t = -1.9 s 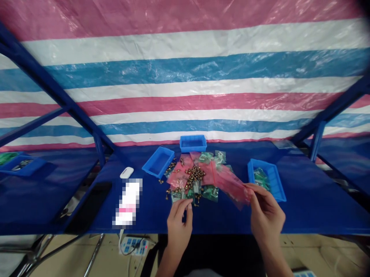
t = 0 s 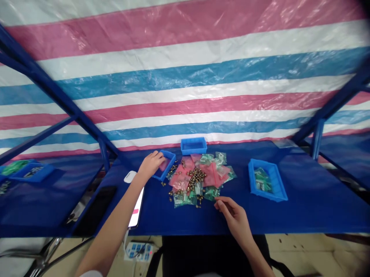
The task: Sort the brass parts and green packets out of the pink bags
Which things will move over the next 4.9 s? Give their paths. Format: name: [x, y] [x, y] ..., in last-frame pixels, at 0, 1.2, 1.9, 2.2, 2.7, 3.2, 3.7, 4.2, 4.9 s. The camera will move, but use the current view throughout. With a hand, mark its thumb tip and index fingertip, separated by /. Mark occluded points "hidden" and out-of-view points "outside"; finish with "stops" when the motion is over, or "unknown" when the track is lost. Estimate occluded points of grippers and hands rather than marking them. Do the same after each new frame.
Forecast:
pink plastic bag: [213, 175] [220, 168] [202, 202] [203, 215] [201, 211] [177, 185] [164, 163] stops
left hand: [160, 161]/[166, 161] [186, 177]/[188, 176] [201, 201]/[200, 199] [201, 212]/[201, 211] [196, 215]/[197, 210] [169, 188]/[168, 189] [157, 169]/[162, 169] [160, 165]/[170, 161] [164, 166]/[164, 167]
right hand: [219, 203]/[215, 200] [228, 170]/[227, 174] [213, 207]/[213, 207] [214, 205]/[209, 201] [207, 211]/[207, 210] [206, 203]/[202, 199] [221, 198]/[217, 199] [220, 196]/[215, 196] [220, 193]/[216, 193]

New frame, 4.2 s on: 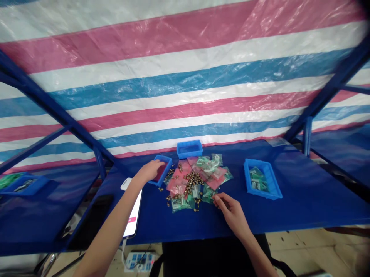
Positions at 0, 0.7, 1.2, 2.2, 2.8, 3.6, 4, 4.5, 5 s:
pink plastic bag: [217, 177] [217, 177] [212, 178] [195, 193] [202, 207] [182, 201] [157, 171] stops
pink plastic bag: hidden hidden hidden [213, 180] [213, 180] [213, 180] [213, 180] [213, 180] [207, 175]
left hand: [157, 170]/[166, 166] [160, 171]/[161, 172] [162, 183]/[170, 183] [194, 199]/[195, 195] [206, 219]/[205, 207] [178, 206]/[184, 200] [156, 169]/[158, 170] [153, 178]/[162, 174] [186, 192]/[193, 187]
right hand: [216, 198]/[212, 198] [216, 195]/[213, 195] [221, 175]/[219, 174] [209, 218]/[206, 211] [210, 217]/[210, 216] [200, 212]/[195, 203] [214, 201]/[211, 194] [213, 203]/[209, 198] [213, 185]/[213, 185]

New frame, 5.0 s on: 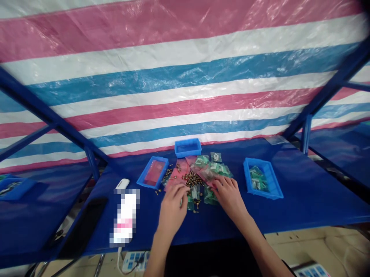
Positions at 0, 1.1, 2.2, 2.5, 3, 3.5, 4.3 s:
pink plastic bag: [207, 175] [209, 204] [155, 170] [155, 171] [156, 170] [156, 170] [153, 173]
left hand: [185, 194]/[192, 188] [206, 212]/[206, 207] [151, 170]/[149, 168] [151, 175]/[148, 174] [152, 177]/[157, 174] [160, 176]/[160, 170] [207, 204]/[207, 206]
right hand: [214, 185]/[213, 186] [213, 211]/[210, 206] [219, 200]/[216, 201] [219, 200]/[215, 198] [220, 200]/[215, 200] [216, 191]/[209, 185] [215, 204]/[211, 202]

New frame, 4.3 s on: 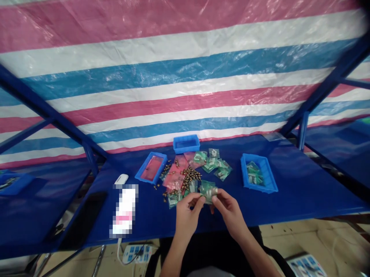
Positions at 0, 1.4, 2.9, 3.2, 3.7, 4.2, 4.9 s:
green packet: [208, 190] [205, 203] [251, 170] [251, 170] [251, 170] hidden hidden
green packet: [223, 171] [223, 171] [224, 172] [209, 197] [205, 215] [252, 175] [255, 172]
left hand: [204, 197]/[204, 199] [200, 211]/[198, 199] [179, 207]/[182, 202] [185, 205]/[186, 198] [201, 214]/[201, 218] [184, 203]/[184, 202] [189, 209]/[191, 207]
right hand: [212, 197]/[207, 195] [209, 206]/[205, 200] [222, 179]/[220, 179] [217, 189]/[214, 192] [207, 216]/[202, 217] [246, 178]/[249, 172] [226, 174]/[225, 165]

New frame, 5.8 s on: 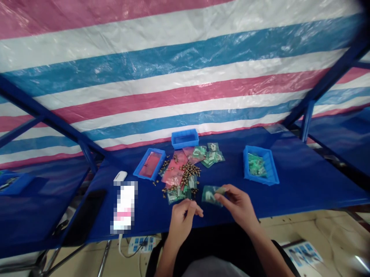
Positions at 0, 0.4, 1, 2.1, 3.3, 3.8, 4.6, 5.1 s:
green packet: [212, 195] [256, 165] stops
left hand: [195, 202]/[203, 213] [185, 200]/[191, 207] [179, 199]/[180, 195] [177, 202]/[180, 196] stops
right hand: [218, 194]/[220, 195] [251, 168]/[253, 167] [198, 183]/[196, 184] [201, 174]/[200, 175] [201, 181]/[202, 183] [197, 164]/[193, 161] [199, 179]/[199, 180] [194, 155]/[193, 146]

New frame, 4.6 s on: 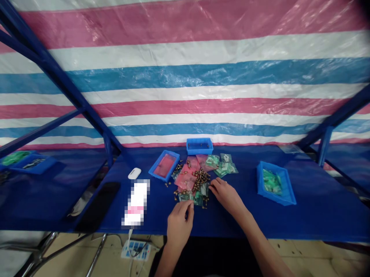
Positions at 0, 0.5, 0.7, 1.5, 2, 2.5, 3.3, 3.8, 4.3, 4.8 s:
right hand: [211, 186]/[211, 188] [210, 162]/[209, 154] [207, 185]/[205, 180] [208, 172]/[207, 174] [226, 183]/[224, 177] [221, 188]/[222, 191] [213, 184]/[211, 177] [212, 186]/[211, 188] [212, 156]/[212, 144] [209, 195]/[208, 192]

